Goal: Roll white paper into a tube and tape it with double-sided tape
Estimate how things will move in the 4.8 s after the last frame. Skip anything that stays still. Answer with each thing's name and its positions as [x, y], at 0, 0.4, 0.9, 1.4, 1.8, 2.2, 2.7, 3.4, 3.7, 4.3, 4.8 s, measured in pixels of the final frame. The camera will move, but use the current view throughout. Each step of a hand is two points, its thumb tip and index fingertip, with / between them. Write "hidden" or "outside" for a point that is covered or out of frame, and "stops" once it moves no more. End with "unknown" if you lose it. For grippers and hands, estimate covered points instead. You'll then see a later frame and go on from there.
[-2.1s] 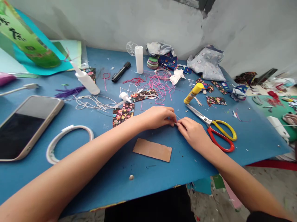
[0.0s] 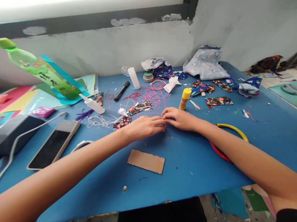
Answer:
left hand: [161, 130]/[163, 129] [160, 129]/[166, 130] [164, 127]/[163, 131] [162, 128]/[164, 130] [163, 127]/[166, 127] [164, 127]/[163, 126] [164, 126]/[162, 125] [162, 124]/[162, 125] [161, 124]/[161, 125] [161, 124]/[162, 123] [160, 123]/[162, 123]
right hand: [164, 120]/[162, 123] [171, 124]/[170, 125] [167, 133]/[166, 133] [166, 129]/[166, 132] [167, 128]/[167, 130] [168, 123]/[165, 123] [166, 121]/[164, 124] [165, 122]/[162, 122] stops

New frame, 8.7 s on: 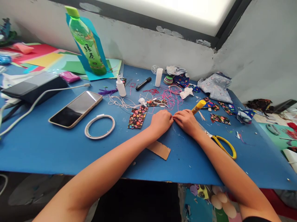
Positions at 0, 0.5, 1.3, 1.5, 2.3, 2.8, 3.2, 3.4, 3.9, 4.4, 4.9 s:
right hand: [173, 118]/[172, 118] [173, 118]/[172, 117] [178, 115]/[174, 115] [177, 118]/[174, 117] [175, 117]/[174, 119] [176, 117]/[176, 118] [176, 118]/[177, 119] [176, 117]/[177, 119] [177, 116]/[178, 118] [177, 117]/[180, 117] [180, 120]/[183, 121]

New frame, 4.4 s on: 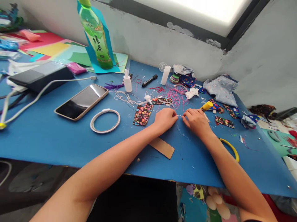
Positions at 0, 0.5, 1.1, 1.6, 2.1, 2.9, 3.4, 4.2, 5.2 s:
right hand: [182, 117]/[185, 117] [185, 120]/[187, 121] [188, 117]/[190, 119] [192, 115]/[194, 117] [200, 111]/[200, 114] [193, 118]/[191, 116] [190, 122]/[185, 119] [186, 108]/[189, 116] [188, 113]/[184, 113]

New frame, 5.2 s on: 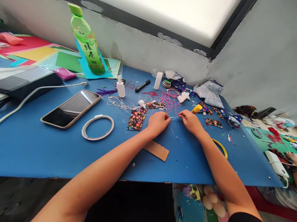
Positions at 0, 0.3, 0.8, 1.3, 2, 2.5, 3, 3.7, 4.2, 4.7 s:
thin white rolled paper strip: [173, 117] [172, 118] [171, 118] [170, 116] [170, 118] [170, 117] [169, 117] [169, 117] [167, 117] [165, 115]
left hand: [169, 118]/[169, 120] [169, 119]/[169, 120] [168, 118]/[168, 119] [168, 118]/[169, 119] [169, 118]/[169, 118] [168, 118]/[168, 118] [168, 118]/[168, 118] [168, 118]/[168, 120] [167, 118]/[167, 120] [164, 114]/[165, 115]
right hand: [180, 115]/[177, 116] [176, 119]/[173, 118] [171, 121]/[171, 123] [171, 116]/[169, 118] [172, 118]/[171, 120] [171, 118]/[170, 119] [171, 118]/[169, 117] [171, 118]/[169, 118] [170, 118]/[167, 117] [168, 115]/[166, 116]

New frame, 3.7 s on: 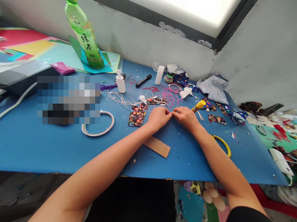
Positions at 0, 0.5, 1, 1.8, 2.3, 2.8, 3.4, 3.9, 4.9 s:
thin white rolled paper strip: [171, 113] [169, 113] [167, 111] [170, 116] [169, 119] stops
left hand: [170, 114]/[170, 116] [169, 114]/[169, 117] [165, 110]/[167, 111] [165, 115]/[166, 116] [167, 117]/[168, 119] [167, 119]/[166, 120] stops
right hand: [173, 114]/[171, 114] [172, 114]/[169, 113] [169, 111]/[168, 112] [177, 114]/[173, 111] [171, 119]/[169, 120] stops

